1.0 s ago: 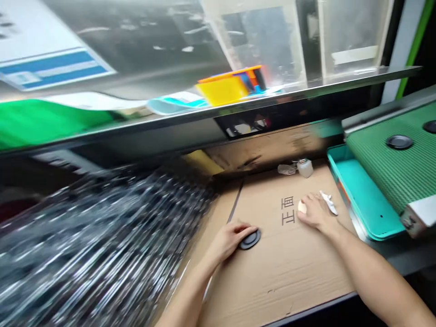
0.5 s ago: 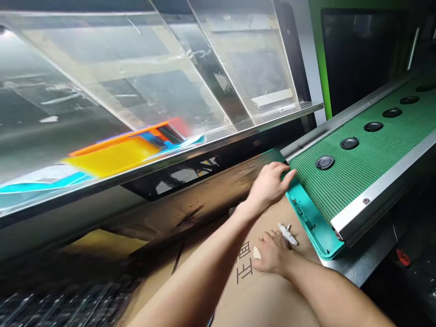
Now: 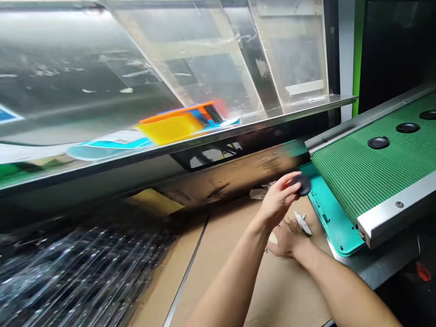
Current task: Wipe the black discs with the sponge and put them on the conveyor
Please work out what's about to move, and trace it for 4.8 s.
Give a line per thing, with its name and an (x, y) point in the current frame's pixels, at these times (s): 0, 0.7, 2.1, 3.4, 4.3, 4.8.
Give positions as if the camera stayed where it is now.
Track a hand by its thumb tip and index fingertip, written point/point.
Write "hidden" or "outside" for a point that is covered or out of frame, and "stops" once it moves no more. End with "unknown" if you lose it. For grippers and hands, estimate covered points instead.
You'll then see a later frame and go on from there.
black round disc: (301, 185) (245, 241) (256, 234) (254, 234) (256, 238) (259, 232)
cream half-round sponge: (262, 237) (243, 239) (255, 223) (250, 241) (250, 235) (255, 223)
left hand: (301, 185)/(301, 175) (245, 230)/(250, 228) (252, 227)/(257, 223) (248, 227)/(255, 221) (253, 226)/(259, 223) (252, 226)/(259, 221)

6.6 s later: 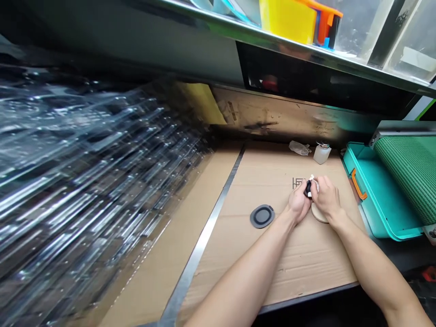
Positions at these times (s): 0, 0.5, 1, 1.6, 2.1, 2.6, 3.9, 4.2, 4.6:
small white cloth: (313, 183) (312, 193) (313, 196) (313, 189) (329, 189) stops
left hand: (305, 180)/(313, 179) (305, 179)/(313, 179) (307, 180)/(314, 180) (300, 180)/(310, 180) (300, 183)/(307, 179) (324, 198)/(309, 174) (322, 197)/(304, 167) stops
right hand: (312, 186)/(311, 187) (311, 189)/(310, 189) (316, 189)/(314, 189) (315, 189)/(314, 189) (330, 185)/(329, 188) stops

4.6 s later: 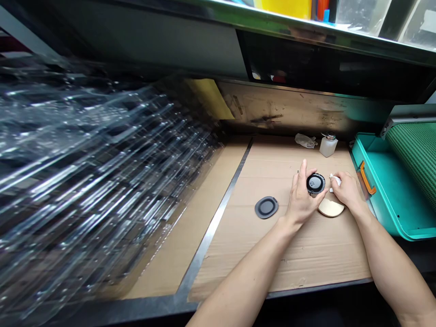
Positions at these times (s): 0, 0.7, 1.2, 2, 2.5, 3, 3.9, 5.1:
black round disc: (315, 183) (303, 180) (284, 159) (270, 159) stops
black round disc: outside outside outside outside outside outside (295, 180) hidden
black round disc: (266, 207) (266, 207) (266, 207) (269, 213) (264, 216) stops
cream half-round sponge: (331, 208) (331, 208) (331, 208) (331, 208) (331, 208) (331, 208) (316, 182) (295, 186)
left hand: (326, 189)/(305, 158) (293, 165)/(309, 168) (293, 158)/(287, 160) (271, 216)/(270, 207) (382, 161)/(374, 153) outside (290, 174)/(298, 170) (294, 176)/(305, 173)

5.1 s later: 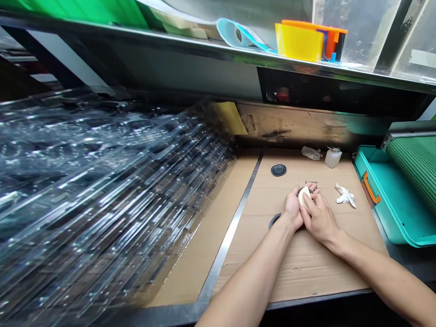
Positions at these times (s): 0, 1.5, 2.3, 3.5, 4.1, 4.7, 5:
black round disc: hidden (292, 189) (309, 194) (311, 193) (307, 191) (305, 189) (313, 192)
cream half-round sponge: (304, 195) (313, 197) (320, 206) stops
small white cloth: (345, 195) (345, 195) (316, 190) (317, 191) (313, 191) (338, 189) (338, 188)
left hand: (303, 187)/(313, 183) (285, 178)/(297, 176) (307, 184)/(314, 183) (309, 184)/(316, 183) (301, 183)/(310, 181) (302, 182)/(308, 176) (323, 198)/(305, 171)
right hand: (305, 202)/(305, 188) (317, 195)/(318, 196) (314, 191)/(312, 191) (317, 188)/(316, 189) (313, 194)/(312, 193) (339, 184)/(340, 186) (339, 184)/(340, 186)

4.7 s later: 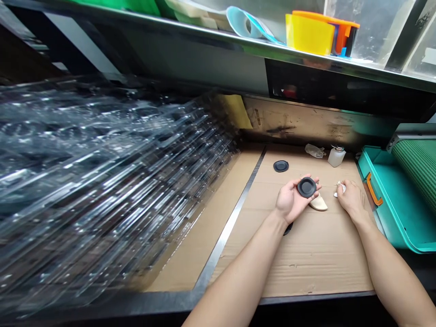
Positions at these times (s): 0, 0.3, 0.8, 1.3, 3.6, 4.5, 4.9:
black round disc: (307, 187) (314, 191) (313, 190) (281, 216) hidden (262, 220) (262, 220)
black round disc: hidden hidden hidden hidden (433, 158) (309, 188) (311, 187)
cream half-round sponge: (319, 204) (319, 204) (319, 204) (319, 204) hidden (317, 185) (309, 187)
left hand: (304, 179)/(310, 174) (324, 197)/(307, 168) (322, 191)/(314, 180) (292, 205)/(285, 203) (435, 165)/(430, 152) (305, 177)/(316, 179) (307, 181)/(318, 180)
right hand: (341, 184)/(342, 187) (341, 185)/(342, 186) (341, 184)/(342, 186) (341, 186)/(341, 187) (341, 188)/(339, 185) (315, 194)/(315, 184) (311, 191)/(309, 181)

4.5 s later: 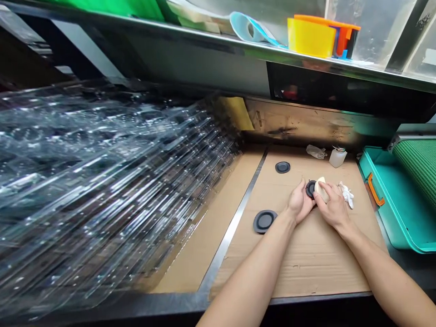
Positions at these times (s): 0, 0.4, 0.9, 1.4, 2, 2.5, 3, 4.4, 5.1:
cream half-round sponge: (320, 186) (312, 189) (312, 192) (326, 187) (319, 201) (322, 185) (320, 185) hidden hidden
small white cloth: (347, 194) (347, 194) (347, 194) (347, 194) (347, 194) (347, 194) (347, 194) (324, 187) (325, 189)
left hand: (306, 178)/(318, 180) (309, 182)/(320, 181) (308, 182)/(320, 180) (307, 181)/(317, 181) (311, 181)/(320, 183) (310, 182)/(318, 182) (311, 182)/(321, 182) (309, 181)/(318, 183) (315, 182)/(322, 187)
right hand: (317, 195)/(317, 185) (313, 192)/(311, 182) (312, 195)/(310, 185) (322, 192)/(326, 177) (316, 195)/(316, 195) (321, 186)/(324, 183) (319, 186)/(323, 176) (320, 191)/(318, 191) (323, 189)/(321, 188)

